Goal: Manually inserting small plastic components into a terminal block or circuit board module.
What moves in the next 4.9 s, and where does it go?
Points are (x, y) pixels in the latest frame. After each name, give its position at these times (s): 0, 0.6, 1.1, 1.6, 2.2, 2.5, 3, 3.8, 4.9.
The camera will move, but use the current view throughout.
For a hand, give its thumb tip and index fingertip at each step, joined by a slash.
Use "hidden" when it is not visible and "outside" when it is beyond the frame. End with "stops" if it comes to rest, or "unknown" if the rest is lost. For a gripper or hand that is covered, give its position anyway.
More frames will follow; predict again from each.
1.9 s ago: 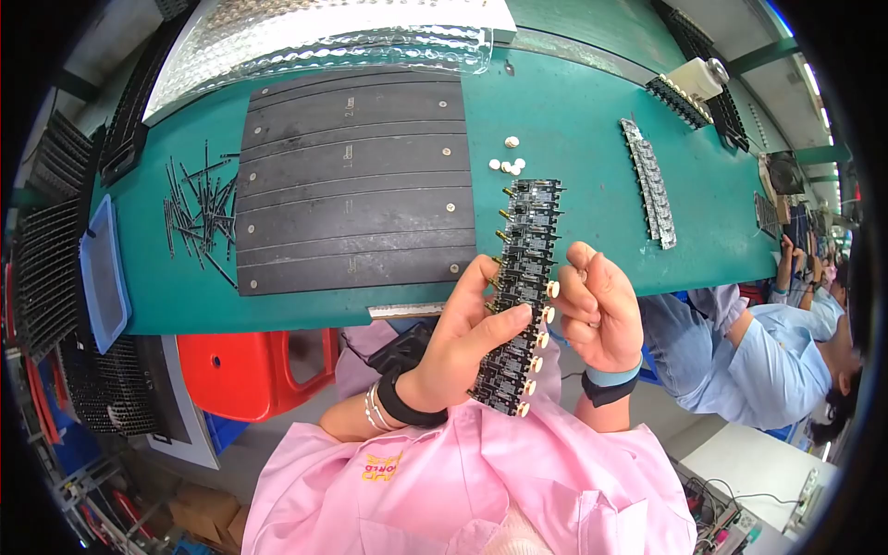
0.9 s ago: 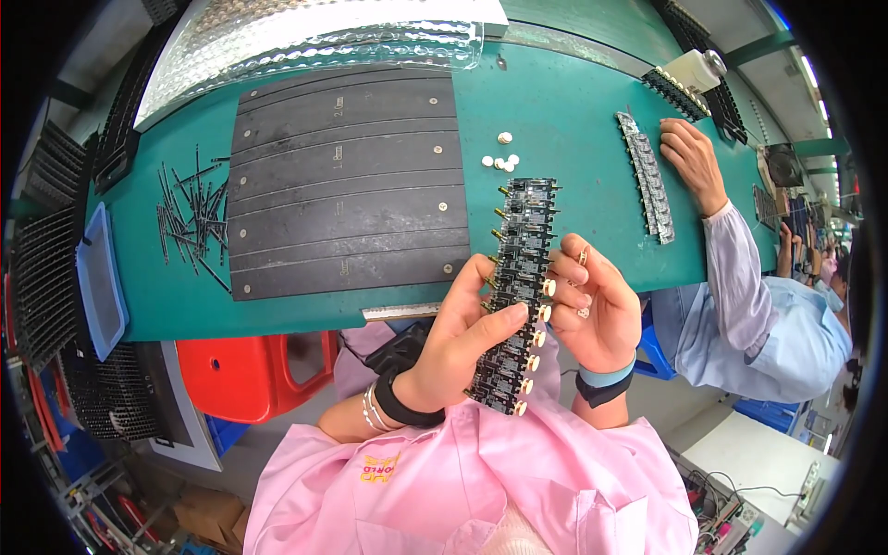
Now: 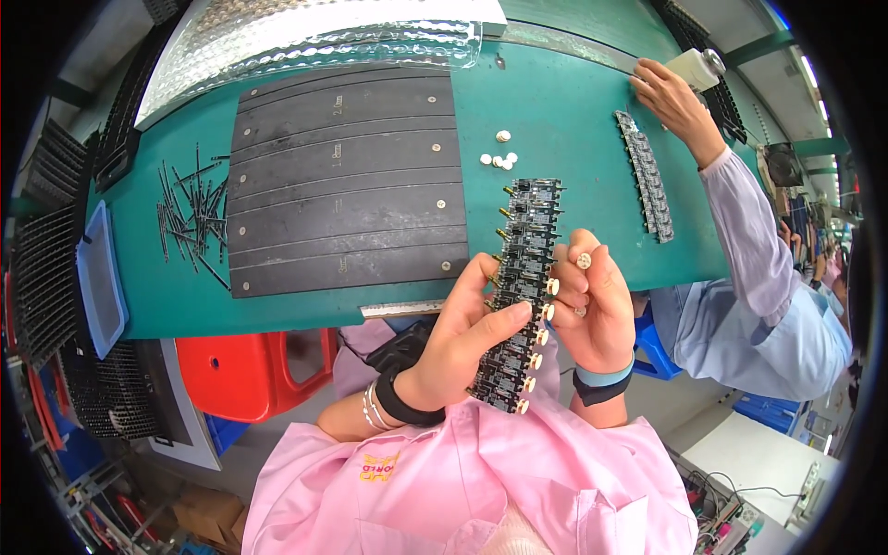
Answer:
black circuit board strip: (520, 294) (528, 294) (528, 294) (531, 297) (536, 302) stops
small white round cap: (584, 261) (567, 262) (572, 262) (576, 268) (575, 272) (578, 275) (578, 277) (573, 281) (577, 269)
left hand: (522, 305)/(514, 271) (530, 307)/(521, 276) (532, 307)/(520, 278) (531, 307)/(522, 280) (538, 312)/(529, 285) (537, 312)/(528, 289) (539, 314)/(531, 291) (540, 314)/(529, 292) (541, 314)/(529, 285)
right hand: (606, 245)/(586, 258) (577, 260)/(570, 257) (583, 260)/(576, 254) (569, 273)/(585, 250) (570, 281)/(580, 263) (574, 284)/(582, 262) (573, 283)/(582, 260) (591, 271)/(577, 271) (591, 263)/(590, 275)

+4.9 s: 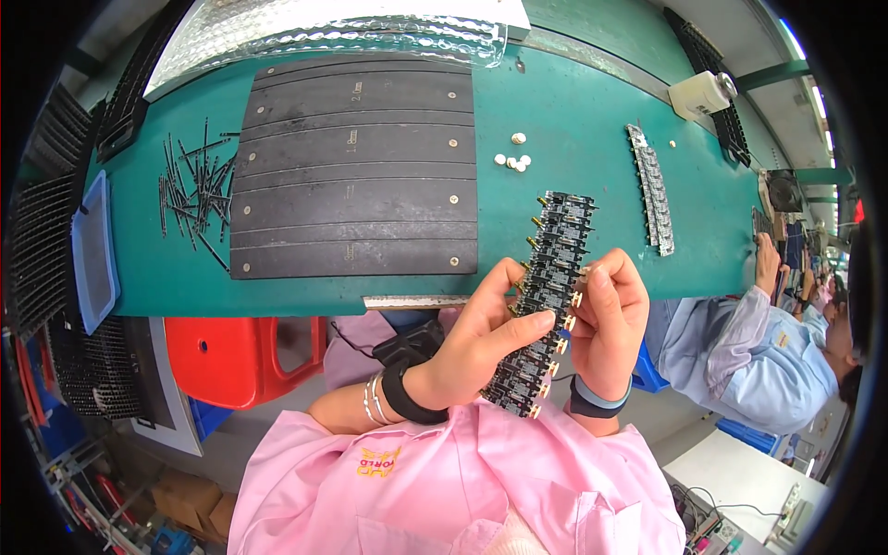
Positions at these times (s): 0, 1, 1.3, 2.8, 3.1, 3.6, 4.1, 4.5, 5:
small white round cap: (584, 275) (593, 290) (591, 292) (587, 291) (587, 290) (589, 290) (588, 293) (591, 298) (593, 300)
small white round cap: hidden hidden hidden hidden (620, 255) (603, 268) (598, 270) (603, 274) (606, 277)
left hand: (546, 316)/(536, 286) (551, 326)/(542, 301) (551, 323)/(541, 303) (546, 324)/(543, 299) (549, 323)/(544, 299) (550, 324)/(543, 300) (548, 327)/(543, 301) (551, 329)/(548, 303) (554, 333)/(548, 307)
right hand: (598, 269)/(596, 281) (589, 298)/(606, 290) (582, 304)/(604, 293) (643, 252)/(609, 255) (643, 253)/(613, 253) (625, 263)/(606, 264) (607, 267)/(608, 269) (609, 276)/(613, 275) (616, 277)/(613, 271)

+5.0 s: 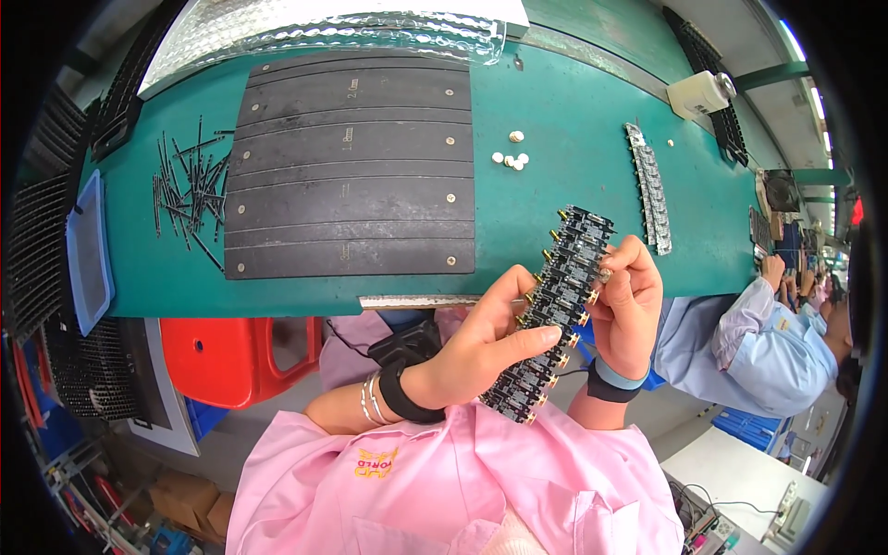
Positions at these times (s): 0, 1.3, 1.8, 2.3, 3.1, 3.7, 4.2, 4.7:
small white round cap: (605, 273) (587, 263) (591, 264) (594, 269) (600, 276) (601, 276) (595, 267) (597, 266)
small white round cap: hidden hidden hidden hidden hidden hidden (616, 294) (621, 272)
left hand: (554, 330)/(547, 304) (542, 319)/(533, 288) (545, 320)/(538, 291) (548, 322)/(538, 299) stops
right hand: (615, 274)/(611, 268) (632, 251)/(614, 250) (651, 246)/(623, 248) (664, 252)/(622, 259) (648, 241)/(607, 260) (643, 242)/(611, 257) (628, 232)/(621, 229) (634, 234)/(617, 231)

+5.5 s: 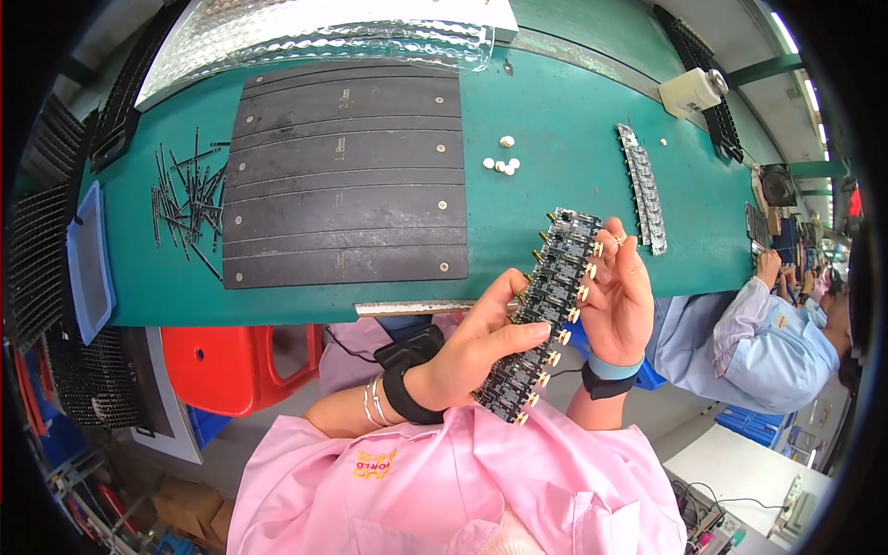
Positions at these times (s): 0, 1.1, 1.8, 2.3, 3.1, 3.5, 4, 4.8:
black circuit board strip: (544, 312) (550, 320) (552, 322) (552, 332) (555, 332) (561, 331) (545, 279) (662, 249)
small white round cap: (581, 293) (588, 302) (591, 305) (592, 311) (593, 312) (596, 309) (552, 250) (590, 218)
small white round cap: (590, 271) (596, 281) (599, 284) (602, 290) (602, 291) (606, 289) (543, 220) (568, 207)
small white round cap: (598, 250) (605, 260) (608, 262) (611, 268) (611, 270) (613, 268) (533, 186) (543, 196)
small white round cap: (619, 240) (610, 244) (616, 243) (621, 248) (619, 248) (622, 247) (520, 154) (515, 185)
left hand: (546, 324)/(537, 306) (548, 333)/(544, 307) (551, 337)/(543, 311) (553, 341)/(544, 318) (556, 343)/(547, 319) (559, 338)/(552, 313) (540, 290)/(521, 252) (564, 299)/(550, 258)
right hand: (634, 237)/(613, 225) (623, 239)/(614, 236) (628, 237)/(620, 232) (633, 244)/(628, 238) (628, 247)/(627, 241) (637, 241)/(630, 235) (554, 348)/(563, 341) (652, 272)/(657, 266)

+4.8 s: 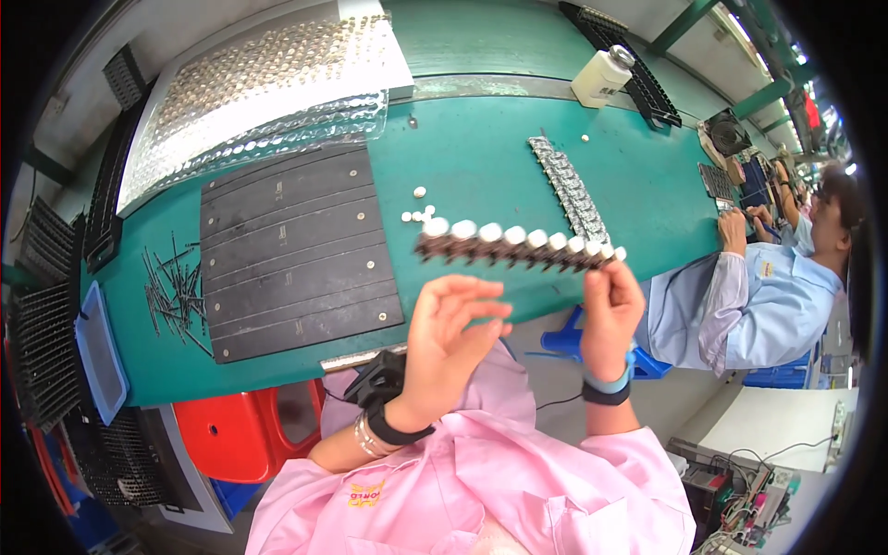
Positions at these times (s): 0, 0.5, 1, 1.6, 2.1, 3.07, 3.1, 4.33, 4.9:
black circuit board strip: (516, 250) (612, 112) (595, 106) stops
bunch of white round caps: (419, 212) (419, 212) (419, 212) (419, 212) (419, 212) hidden hidden (459, 162) (459, 165)
left hand: (492, 318)/(470, 284) (446, 348)/(429, 326) (446, 351)/(431, 326) (449, 352)/(434, 330) (431, 369)/(420, 348) (255, 380)/(249, 369) (242, 373)/(238, 363) (343, 64)/(344, 65) (456, 159)/(463, 155)
right hand: (590, 267)/(594, 260) (649, 142)/(649, 140) (627, 128)/(634, 128) (585, 127)/(608, 133) (524, 134)/(530, 152) (442, 146)/(453, 160) (449, 140)/(459, 154) (450, 131)/(448, 154) (453, 130)/(448, 154)

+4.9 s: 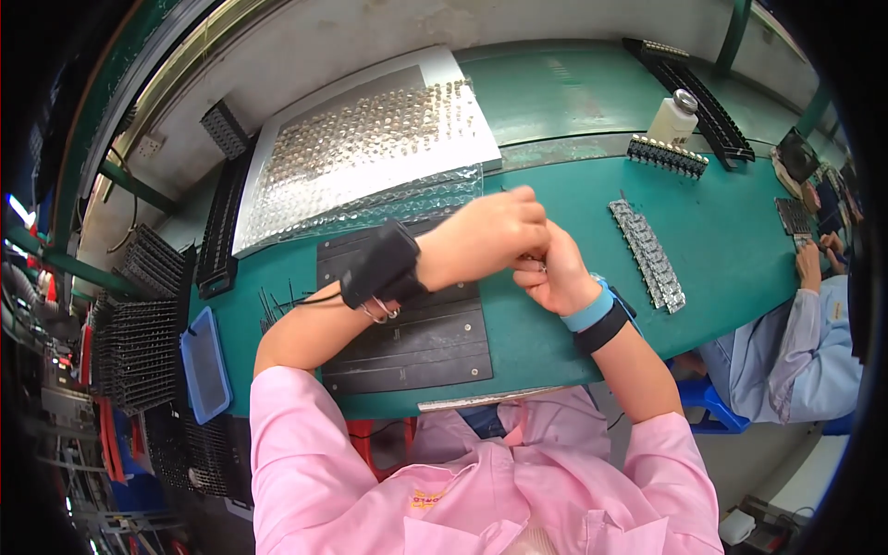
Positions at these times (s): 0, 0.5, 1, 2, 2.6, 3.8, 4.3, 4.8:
left hand: (535, 238)/(541, 234) (423, 142)/(424, 136) (426, 142)/(431, 139) (409, 146)/(413, 147) (415, 147)/(415, 144) (393, 153)/(395, 148) (392, 144)/(390, 144) (393, 150)/(387, 148)
right hand: (533, 207)/(529, 232) (530, 212)/(528, 235) (549, 204)/(521, 210) unknown

